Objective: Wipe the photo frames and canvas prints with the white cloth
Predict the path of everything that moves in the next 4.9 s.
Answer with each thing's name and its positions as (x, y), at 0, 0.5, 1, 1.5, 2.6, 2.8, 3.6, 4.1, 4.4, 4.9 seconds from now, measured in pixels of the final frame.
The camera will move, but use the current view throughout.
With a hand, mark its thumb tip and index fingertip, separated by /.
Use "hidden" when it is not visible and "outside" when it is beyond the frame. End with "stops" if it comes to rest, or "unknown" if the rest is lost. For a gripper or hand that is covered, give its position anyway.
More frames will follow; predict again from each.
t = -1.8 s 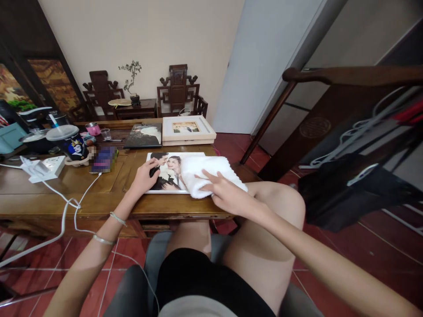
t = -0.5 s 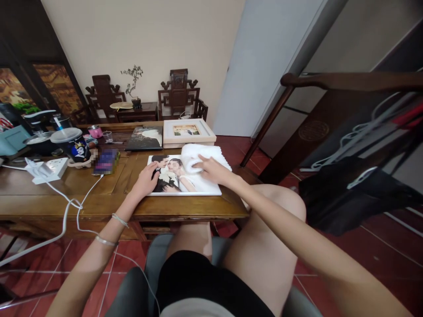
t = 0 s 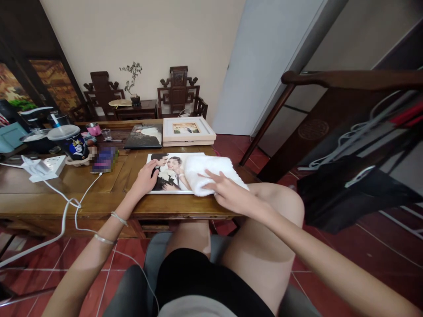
white cloth: (211, 175) (201, 157) (211, 178) (197, 156) (182, 151) (186, 164) (177, 153) (202, 178) (196, 161) (186, 182)
right hand: (220, 194)/(198, 190) (205, 167)/(188, 166) (222, 199)/(197, 195) (202, 169)/(184, 167) (178, 165)/(168, 162) (185, 179)/(170, 175) (174, 165)/(163, 164) (209, 197)/(188, 194) (184, 175)/(176, 171) (192, 201)/(172, 200)

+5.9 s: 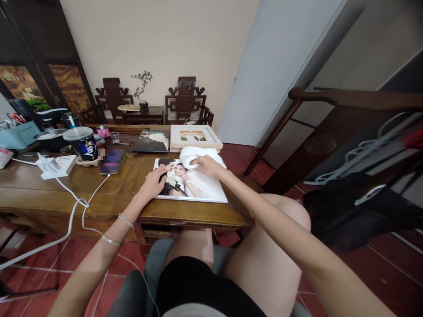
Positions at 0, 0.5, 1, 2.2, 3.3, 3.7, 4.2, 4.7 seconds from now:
white cloth: (201, 158) (218, 186) (208, 159) (216, 184) (216, 192) (202, 166) (207, 182) (195, 164)
right hand: (199, 168)/(187, 166) (229, 206)/(204, 203) (208, 169)/(193, 166) (225, 205)/(201, 200) (229, 217)/(201, 212) (206, 178)/(187, 175) (212, 203)/(191, 197) (193, 176)/(179, 172)

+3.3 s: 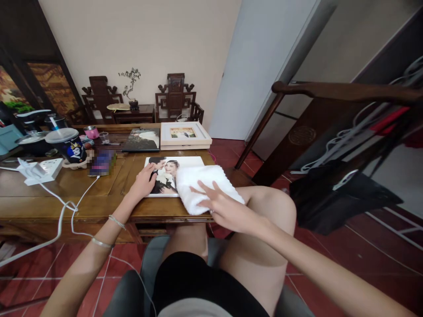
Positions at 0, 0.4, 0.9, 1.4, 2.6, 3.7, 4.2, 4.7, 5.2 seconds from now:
white cloth: (205, 188) (192, 162) (197, 178) (185, 160) (177, 154) (174, 158) (186, 179) (167, 171) (201, 169)
left hand: (156, 174)/(159, 166) (156, 173)/(158, 166) (156, 173)/(157, 165) (155, 174)/(158, 165) (155, 174)/(159, 166) (153, 173)/(158, 165) (154, 174)/(158, 165) (147, 161)/(150, 156) (157, 174)/(160, 166)
right hand: (218, 210)/(192, 207) (195, 174)/(178, 172) (202, 198)/(182, 194) (183, 173)/(170, 170) (173, 166)/(163, 164) (172, 170)/(160, 167) (191, 198)/(171, 195) (167, 187)/(151, 185) (205, 184)/(187, 181)

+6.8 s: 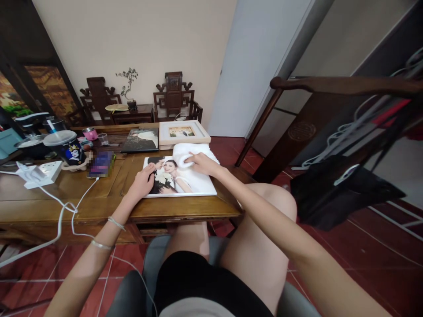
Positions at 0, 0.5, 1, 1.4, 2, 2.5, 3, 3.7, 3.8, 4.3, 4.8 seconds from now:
white cloth: (194, 156) (205, 180) (194, 156) (200, 175) (192, 157) (198, 184) (188, 155) (186, 171) (182, 162) (184, 177) (175, 160)
right hand: (196, 167)/(181, 166) (217, 198)/(194, 198) (197, 168)/(181, 168) (207, 192)/(186, 189) (195, 170)/(179, 168) (210, 204)/(188, 203) (190, 166)/(176, 164) (189, 187)/(171, 185) (182, 175)/(168, 173) (186, 198)/(169, 193) (173, 172)/(160, 169)

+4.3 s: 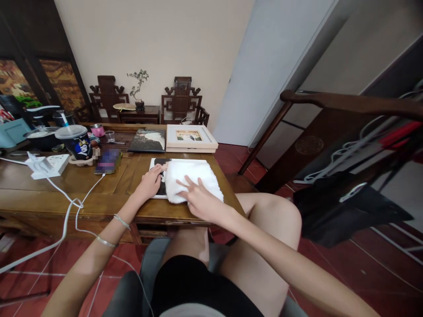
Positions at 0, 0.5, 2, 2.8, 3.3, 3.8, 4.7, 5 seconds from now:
white cloth: (192, 180) (183, 162) (187, 189) (167, 157) (208, 165) (211, 179) (211, 190) (201, 164)
left hand: (159, 176)/(167, 168) (159, 176)/(166, 169) (164, 169)/(163, 163) (163, 176)/(166, 173) stops
right hand: (193, 201)/(175, 195) (180, 174)/(166, 170) (194, 211)/(174, 211) (163, 166)/(152, 163) (209, 178)/(194, 174) (220, 197)/(200, 195) (225, 213)/(202, 212) (204, 176)/(188, 173)

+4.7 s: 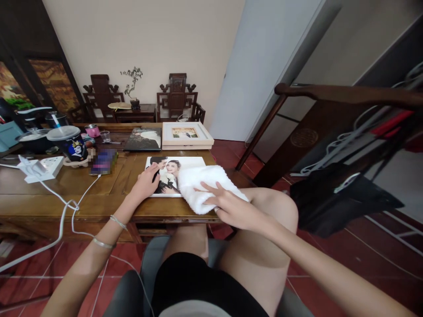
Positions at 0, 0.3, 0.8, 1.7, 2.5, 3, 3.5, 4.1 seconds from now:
white cloth: (208, 187) (197, 161) (205, 182) (198, 167) (189, 157) (198, 186) (194, 186) (189, 184)
right hand: (222, 209)/(199, 209) (200, 173)/(185, 171) (215, 203)/(193, 201) (202, 181)/(185, 180) (190, 169)/(175, 167) (206, 208)/(184, 206) unknown

